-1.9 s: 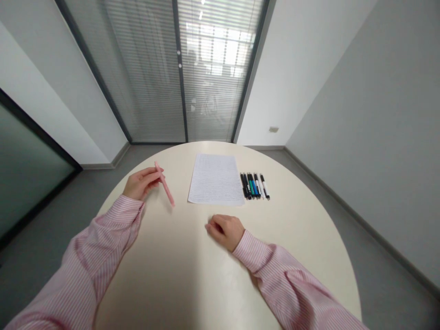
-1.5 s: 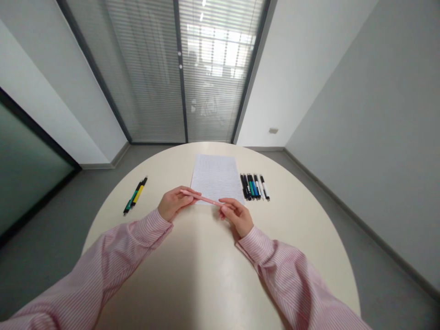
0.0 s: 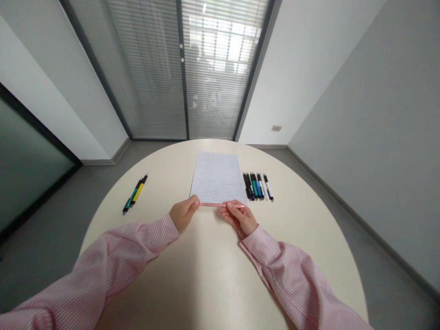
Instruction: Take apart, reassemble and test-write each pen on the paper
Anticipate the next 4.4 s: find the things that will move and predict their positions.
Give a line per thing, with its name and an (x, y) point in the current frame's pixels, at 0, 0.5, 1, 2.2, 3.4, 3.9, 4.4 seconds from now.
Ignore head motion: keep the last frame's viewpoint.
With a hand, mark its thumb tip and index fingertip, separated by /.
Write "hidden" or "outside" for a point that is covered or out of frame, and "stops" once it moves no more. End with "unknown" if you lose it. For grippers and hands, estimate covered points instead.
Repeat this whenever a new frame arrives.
pink pen: (221, 205) (222, 203) (224, 203) (232, 209) (239, 207) (238, 206) (234, 209)
small pink pen tip cone: hidden hidden hidden (208, 213) (201, 205) stops
left hand: (198, 203)/(198, 210) (200, 204)/(201, 204) (202, 205)/(202, 203) (207, 213)/(205, 217) (201, 207)/(201, 206) (200, 206)/(195, 210) (207, 217)/(209, 213)

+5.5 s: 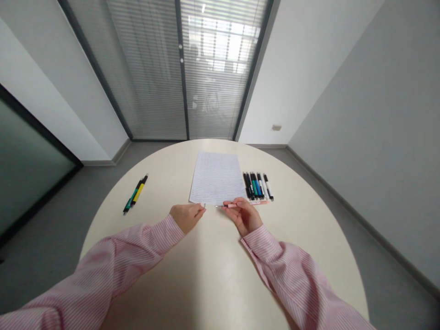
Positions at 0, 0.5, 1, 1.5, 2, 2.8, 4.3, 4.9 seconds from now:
pink pen: (245, 204) (243, 206) (250, 199) (244, 201) (230, 210) (225, 207) (230, 198) (242, 196)
left hand: (204, 209)/(201, 211) (209, 214)/(209, 212) (207, 217)/(212, 216) (210, 224)/(215, 222) (211, 226)/(217, 223) (213, 240)/(210, 238) (214, 228)/(207, 217) (206, 209)/(208, 210)
right hand: (236, 204)/(236, 202) (233, 206)/(232, 206) (242, 197)/(242, 194) (236, 199)/(234, 197) (230, 208)/(222, 201) (226, 219)/(227, 226) (229, 207)/(233, 200) (244, 202)/(243, 201)

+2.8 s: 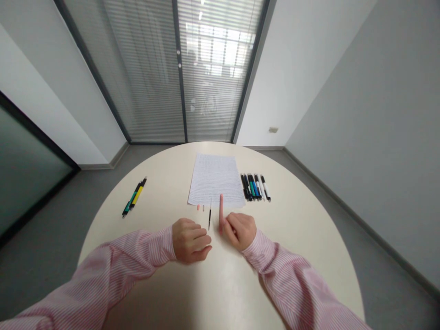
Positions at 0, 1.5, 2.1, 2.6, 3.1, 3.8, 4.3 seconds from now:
pink pen: (221, 212) (227, 203) (238, 201) (234, 209) (230, 213) (222, 219) (222, 219)
thin black ink refill: (210, 215) (210, 215) (214, 216) (200, 200) (197, 200) (202, 212) (204, 212)
left hand: (210, 245)/(206, 243) (211, 232)/(205, 221) (203, 214)/(205, 215) (191, 198)/(190, 196) (185, 196)/(185, 195) (198, 210)/(198, 206) (201, 211)/(200, 208)
right hand: (223, 224)/(224, 230) (226, 212)/(229, 205) (240, 207)/(239, 205) (236, 212)/(234, 210) (233, 216)/(231, 213) (224, 223)/(222, 220) (224, 222)/(221, 220)

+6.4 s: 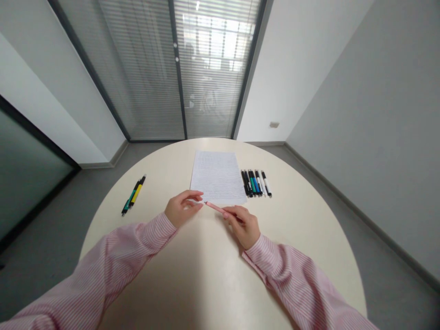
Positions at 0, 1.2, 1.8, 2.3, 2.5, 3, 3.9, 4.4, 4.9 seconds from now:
pink pen: (223, 212) (222, 211) (220, 210) (220, 212) (220, 213) (220, 213) (224, 203) (236, 192) (234, 191)
left hand: (202, 206)/(203, 195) (202, 205)/(203, 203) (202, 206)/(203, 199) (202, 207)/(202, 200) (202, 207)/(202, 199) (203, 208)/(202, 200) (204, 209)/(201, 200) (208, 223)/(206, 224) (204, 215)/(206, 214)
right hand: (226, 215)/(222, 212) (226, 214)/(223, 212) (227, 214)/(224, 214) (222, 218)/(222, 213) (225, 215)/(223, 217) (221, 218)/(223, 213) (234, 204)/(235, 202) (249, 170)/(248, 188) (234, 172)/(224, 171)

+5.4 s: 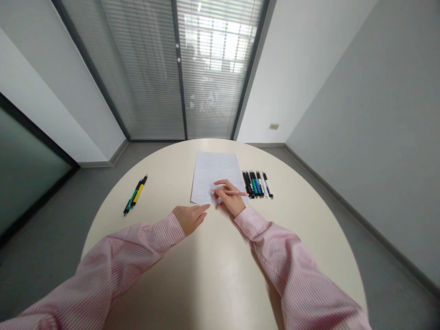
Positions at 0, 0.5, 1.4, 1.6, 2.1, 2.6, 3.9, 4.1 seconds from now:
pink pen: (230, 193) (229, 191) (231, 191) (231, 191) (242, 190) (238, 190) (272, 183) (271, 184)
right hand: (216, 189)/(217, 188) (214, 193)/(220, 199) (217, 193)/(222, 198) (217, 194)/(222, 198) (229, 179)/(223, 188) (254, 171)/(238, 183) (275, 186)/(276, 187) (273, 187)/(274, 188)

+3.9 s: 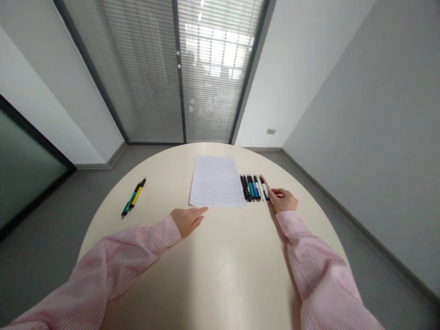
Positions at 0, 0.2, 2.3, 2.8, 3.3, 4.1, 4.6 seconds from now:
yellow and black pen: (137, 195) (137, 195) hidden (145, 184) (152, 184) (222, 205) (220, 207)
green and black pen: (131, 200) (131, 200) hidden (111, 213) (125, 205) stops
right hand: (270, 190)/(272, 191) (269, 191)/(270, 192) (210, 234)/(219, 240) (210, 234)/(219, 240) (210, 233)/(220, 240) (230, 204)/(226, 202) (225, 204)/(224, 207)

